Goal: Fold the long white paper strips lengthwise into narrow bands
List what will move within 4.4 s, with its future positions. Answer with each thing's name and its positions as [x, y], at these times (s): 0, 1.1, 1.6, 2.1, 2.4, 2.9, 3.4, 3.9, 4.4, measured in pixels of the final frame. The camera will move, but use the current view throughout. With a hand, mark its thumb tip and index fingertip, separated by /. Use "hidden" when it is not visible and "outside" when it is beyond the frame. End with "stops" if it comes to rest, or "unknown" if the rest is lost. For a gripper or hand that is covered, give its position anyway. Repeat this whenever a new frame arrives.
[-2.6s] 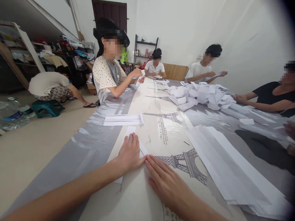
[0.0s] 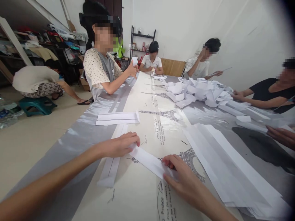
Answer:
long white creased paper strip: [152, 163] [147, 163] [150, 168] [148, 171] [146, 170] [144, 169] [148, 169] [152, 171] [152, 172]
left hand: [129, 148]/[137, 148] [125, 147]/[132, 150] [122, 156]/[127, 159] [124, 151]/[131, 150] [126, 151]/[130, 150] [130, 151]/[129, 150] [132, 155]/[135, 146] [132, 173]/[144, 160] [133, 174]/[147, 161]
right hand: [170, 172]/[164, 167] [169, 169]/[165, 174] [171, 190]/[161, 178] [144, 173]/[136, 164] [146, 172]/[136, 160] [148, 173]/[137, 162] [171, 199]/[153, 182] [170, 206]/[152, 186] [172, 206]/[157, 187]

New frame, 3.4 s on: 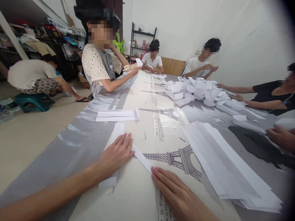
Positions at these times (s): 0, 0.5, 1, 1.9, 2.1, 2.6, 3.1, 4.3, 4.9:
long white creased paper strip: [147, 165] [151, 166] [151, 167] [153, 169] [152, 167] [150, 169] [156, 170] [160, 168] [152, 166]
thin stack of long white paper sheets: [218, 160] [218, 160] [218, 160] [218, 160] [218, 160] [218, 160] [216, 159] [186, 161] [186, 161]
left hand: [131, 151]/[134, 142] [131, 168]/[144, 156] [132, 169]/[146, 157] [140, 166]/[152, 162] [140, 164]/[151, 161] [139, 162]/[142, 163] [137, 153]/[136, 160] [138, 155]/[148, 158] [142, 161]/[138, 165]
right hand: [168, 192]/[152, 176] [167, 199]/[151, 180] [170, 198]/[155, 181] [172, 189]/[172, 198] [168, 183]/[165, 181] [170, 182]/[170, 181] [211, 150]/[223, 142] [173, 160]/[170, 155] [152, 162]/[151, 168]

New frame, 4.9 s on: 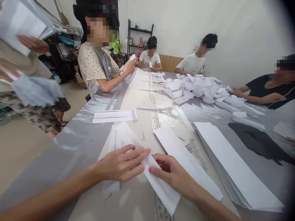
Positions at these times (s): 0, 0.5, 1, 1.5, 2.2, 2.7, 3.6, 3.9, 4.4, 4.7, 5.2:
long white creased paper strip: [150, 169] [147, 170] [143, 159] [144, 147] [155, 167] [153, 175] [148, 176] [144, 177] [141, 173] [141, 164] [140, 165]
folded white paper band with curled end: [113, 158] [113, 158] [113, 158] [113, 158] [113, 158] [113, 158] [113, 158] [112, 161] [127, 165] [126, 165] [124, 166]
thin stack of long white paper sheets: [184, 161] [184, 161] [184, 161] [184, 161] [191, 154] [196, 156] stops
left hand: [140, 164]/[136, 168] [130, 159]/[130, 161] unknown
right hand: [150, 165]/[150, 171] [158, 176]/[162, 182] [159, 166]/[165, 174] [169, 166]/[162, 166] [182, 148]/[183, 155] [156, 162]/[153, 153] [144, 174]/[139, 160] [140, 180]/[137, 159] [141, 170]/[139, 152] [141, 160]/[139, 143] [139, 164]/[137, 145]

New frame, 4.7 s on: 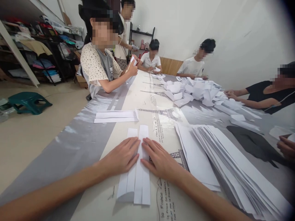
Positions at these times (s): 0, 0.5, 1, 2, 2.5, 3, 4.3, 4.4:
long white creased paper strip: [143, 165] [143, 165] [143, 170] [142, 168] [141, 164] [144, 159] stops
left hand: [139, 155]/[143, 143] [140, 155]/[144, 141] [139, 149]/[141, 139] [138, 148]/[140, 138] [139, 148]/[140, 139] [139, 189]/[141, 171] [138, 185]/[145, 173] [137, 184]/[146, 173]
right hand: [143, 160]/[141, 144] [142, 164]/[139, 145] [142, 168]/[139, 150] [145, 215]/[139, 211] [145, 194]/[134, 192] [145, 186]/[137, 183] [152, 184]/[151, 171] [151, 184]/[150, 171]

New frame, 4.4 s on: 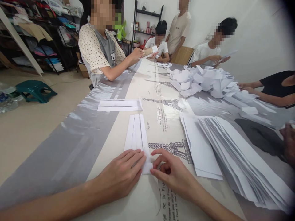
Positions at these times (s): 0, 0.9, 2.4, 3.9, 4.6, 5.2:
long white creased paper strip: [144, 146] [143, 146] [161, 143] [120, 98] [118, 102] [118, 102]
left hand: [139, 169]/[148, 159] [141, 169]/[146, 161] [128, 128]/[145, 125] [116, 114]/[121, 108] [132, 143]/[143, 136] [133, 143]/[144, 136]
right hand: [153, 170]/[152, 157] [159, 181]/[147, 171] [191, 152]/[186, 148] [176, 147]/[169, 145] [194, 142]/[192, 144] [191, 138]/[197, 149]

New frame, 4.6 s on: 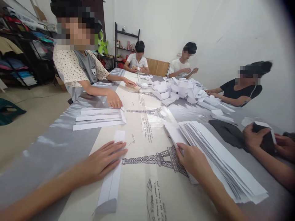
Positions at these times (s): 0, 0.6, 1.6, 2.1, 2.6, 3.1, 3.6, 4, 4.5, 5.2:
folded white paper band with curled end: [113, 172] [113, 172] [113, 172] [113, 172] [113, 172] [113, 172] [106, 178] [109, 182] [110, 179] [110, 179]
long white paper strip: hidden [184, 152] [133, 172] [132, 167] [135, 171] [131, 159] [131, 161] [132, 162] [132, 162] [136, 163]
left hand: [117, 162]/[129, 152] [118, 162]/[129, 152] [111, 143]/[120, 139] [122, 153]/[123, 151] [116, 142]/[116, 143] [109, 142]/[113, 139] [119, 163]/[123, 157] [116, 162]/[118, 162] [119, 154]/[115, 159] [115, 159]/[126, 156]
right hand: [179, 149]/[177, 151] [175, 147]/[181, 157] [143, 156]/[148, 168] [134, 182]/[130, 159] [138, 171]/[145, 184] [147, 165]/[137, 157] [143, 169]/[138, 166] [146, 168]/[140, 169] [148, 160]/[144, 163] [149, 153]/[150, 160]

